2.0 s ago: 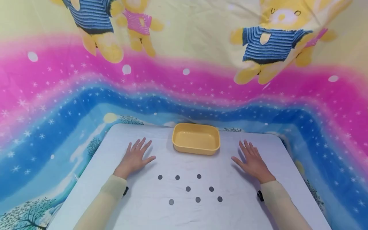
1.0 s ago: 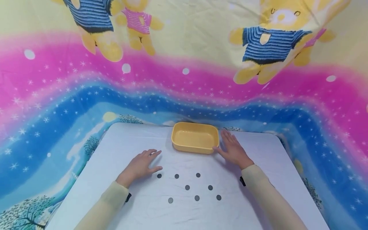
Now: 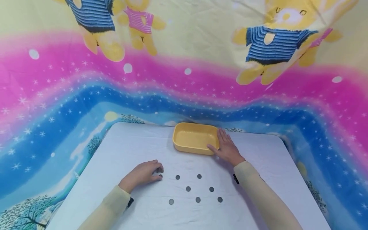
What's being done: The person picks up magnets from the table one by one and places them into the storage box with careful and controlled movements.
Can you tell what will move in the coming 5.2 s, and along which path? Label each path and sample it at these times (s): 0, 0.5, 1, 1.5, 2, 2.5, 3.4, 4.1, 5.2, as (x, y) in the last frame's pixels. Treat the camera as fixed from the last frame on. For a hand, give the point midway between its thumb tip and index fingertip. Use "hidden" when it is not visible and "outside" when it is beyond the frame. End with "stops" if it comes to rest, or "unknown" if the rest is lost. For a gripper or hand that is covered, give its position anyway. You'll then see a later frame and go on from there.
round dark gray magnet: (160, 176) (160, 176) (160, 176) (160, 176) (166, 166) (177, 151) (191, 144) stops
left hand: (164, 177) (162, 178) (163, 179) (163, 178) (168, 168) (179, 152) (194, 145) stops

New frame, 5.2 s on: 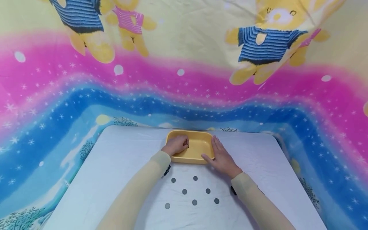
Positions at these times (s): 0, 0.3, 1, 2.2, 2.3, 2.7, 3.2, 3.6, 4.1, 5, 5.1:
left hand: (190, 146) (190, 145) (186, 148) (173, 165) (173, 167) (173, 174) (175, 178) (176, 180) stops

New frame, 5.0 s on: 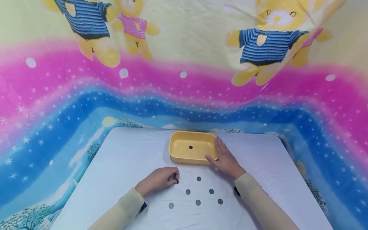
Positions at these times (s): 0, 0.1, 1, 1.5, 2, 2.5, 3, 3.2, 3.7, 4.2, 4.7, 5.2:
round dark gray magnet: (177, 181) (177, 181) (179, 162) (183, 153) (185, 150) stops
left hand: (179, 182) (179, 182) (181, 163) (185, 154) (187, 150) (189, 150) (190, 149) (189, 149) (190, 150) (190, 150) (190, 151) (190, 148)

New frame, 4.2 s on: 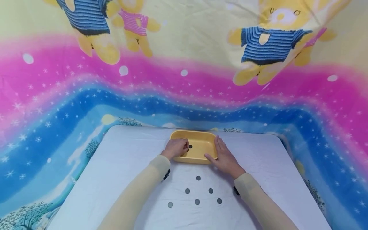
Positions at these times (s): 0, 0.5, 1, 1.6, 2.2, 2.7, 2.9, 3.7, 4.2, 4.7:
left hand: (189, 149) (189, 150) (189, 147) (189, 146) (185, 151) (181, 164) (179, 170) (175, 194) (173, 203) (172, 206)

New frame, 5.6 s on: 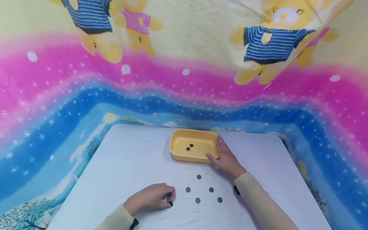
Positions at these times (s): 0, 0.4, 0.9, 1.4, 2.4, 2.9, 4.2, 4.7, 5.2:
round dark gray magnet: (171, 204) (173, 199) (176, 190) (181, 174) (188, 152) (189, 148) (192, 151) stops
left hand: (172, 205) (175, 200) (178, 191) (184, 176) (191, 152) (191, 149) (196, 152) stops

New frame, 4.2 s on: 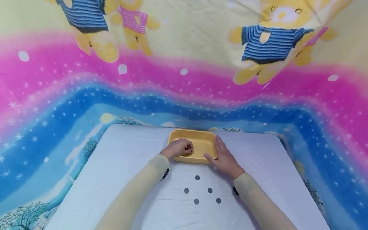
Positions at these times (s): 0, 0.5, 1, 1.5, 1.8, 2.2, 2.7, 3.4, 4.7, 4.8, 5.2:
left hand: (194, 153) (194, 154) (193, 153) (193, 147) (193, 146) (191, 149) (190, 156) (190, 175) (189, 192) stops

